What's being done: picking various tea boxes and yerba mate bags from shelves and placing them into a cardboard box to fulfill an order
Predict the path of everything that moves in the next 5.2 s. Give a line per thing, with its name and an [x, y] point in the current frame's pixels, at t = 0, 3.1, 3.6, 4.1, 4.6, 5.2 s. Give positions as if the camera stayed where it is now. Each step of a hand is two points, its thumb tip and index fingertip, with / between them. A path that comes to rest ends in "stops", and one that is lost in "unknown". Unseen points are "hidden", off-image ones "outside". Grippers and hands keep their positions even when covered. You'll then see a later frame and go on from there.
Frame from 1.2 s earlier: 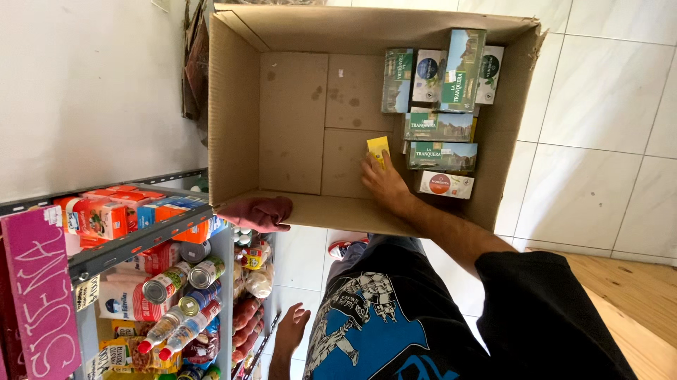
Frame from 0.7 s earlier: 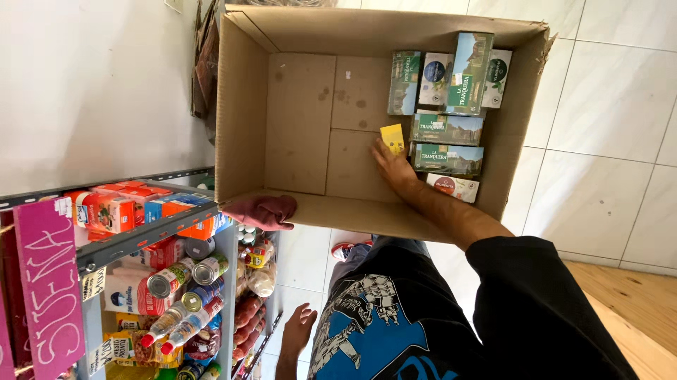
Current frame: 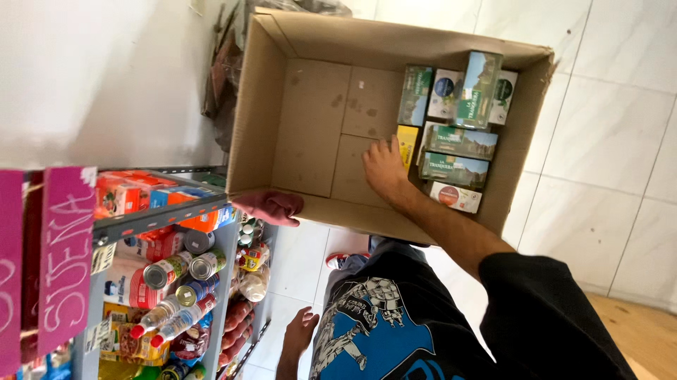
white Morenita Tilo tea box: hidden hidden hidden [280, 295] [382, 192] [382, 201]
yellow La Hoja tea box: hidden hidden hidden [244, 355] [380, 216] [378, 215]

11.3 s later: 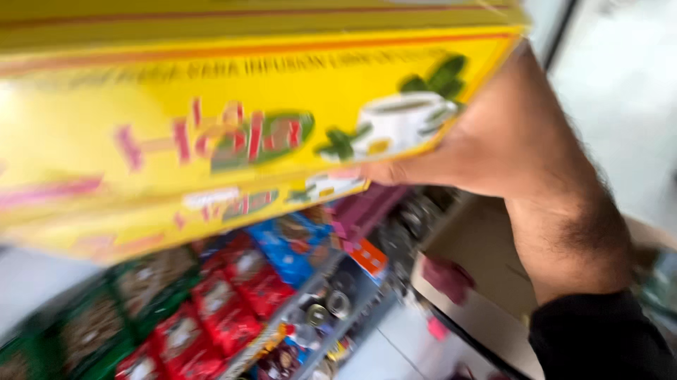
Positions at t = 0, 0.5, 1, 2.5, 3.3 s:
yellow La Hoja tea box: [254, 111] [651, 196] [589, 259] [589, 251] [583, 255]
yellow La Hoja tea box: [212, 214] [553, 252] [549, 291] [527, 298] [533, 293]
right hand: [348, 145]/[366, 26] [629, 261]/outside [574, 297]/[604, 275] [535, 284]/[556, 267] [519, 312]/[533, 280]

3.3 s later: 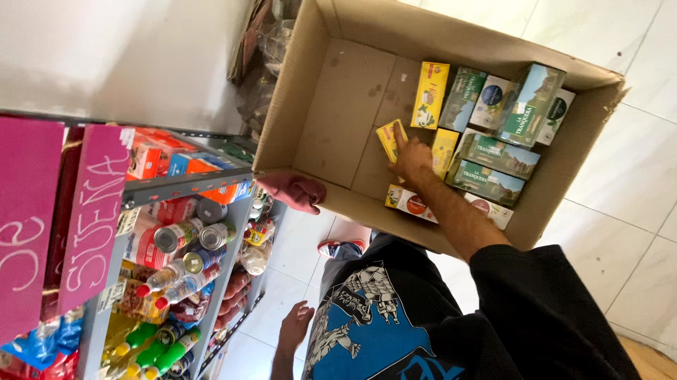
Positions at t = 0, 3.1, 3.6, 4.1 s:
yellow La Hoja tea box: [395, 142] [396, 160] stops
yellow La Hoja tea box: hidden outside [422, 149] [447, 115]

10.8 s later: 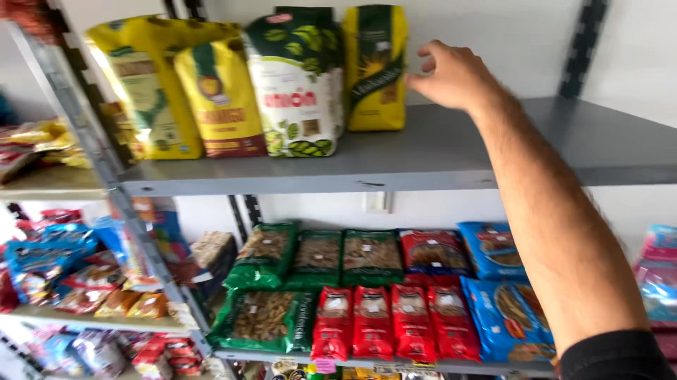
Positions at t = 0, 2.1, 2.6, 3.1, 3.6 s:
yellow and green Mañanita yerba bag: [376, 69] [508, 68] outside outside outside
right hand: [407, 79]/[421, 55] [494, 76]/[566, 12] outside outside outside

